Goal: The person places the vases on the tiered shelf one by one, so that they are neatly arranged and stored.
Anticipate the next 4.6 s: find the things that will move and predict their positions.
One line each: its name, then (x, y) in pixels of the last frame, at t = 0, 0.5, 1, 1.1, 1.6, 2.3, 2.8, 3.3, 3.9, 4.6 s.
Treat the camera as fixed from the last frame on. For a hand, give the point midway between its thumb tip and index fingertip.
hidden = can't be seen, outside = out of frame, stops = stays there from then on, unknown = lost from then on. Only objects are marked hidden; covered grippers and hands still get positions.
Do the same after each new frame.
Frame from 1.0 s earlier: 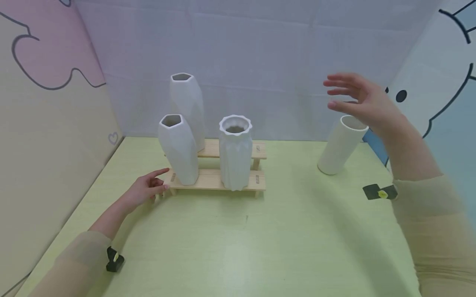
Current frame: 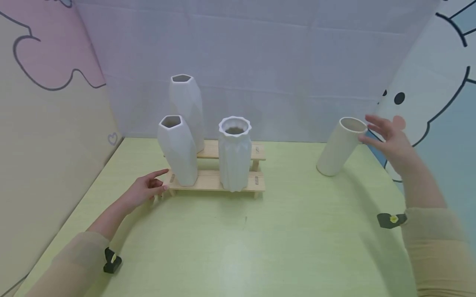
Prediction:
smooth white cylindrical vase: (341, 147) (341, 147) (341, 147) (341, 147) (340, 147) (338, 146) (337, 142) (328, 132) (319, 119) (304, 103)
right hand: (362, 126) (360, 128) (356, 126) (355, 126) (353, 127) (349, 124) (347, 120) (339, 107) (329, 94) (314, 77)

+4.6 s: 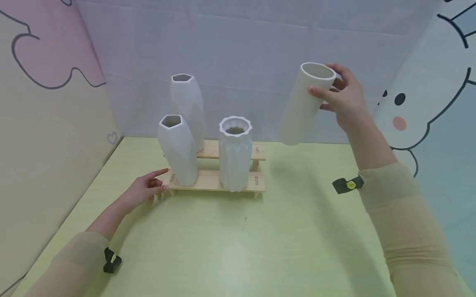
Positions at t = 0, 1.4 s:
smooth white cylindrical vase: (305, 104) (259, 107)
right hand: (315, 78) (264, 78)

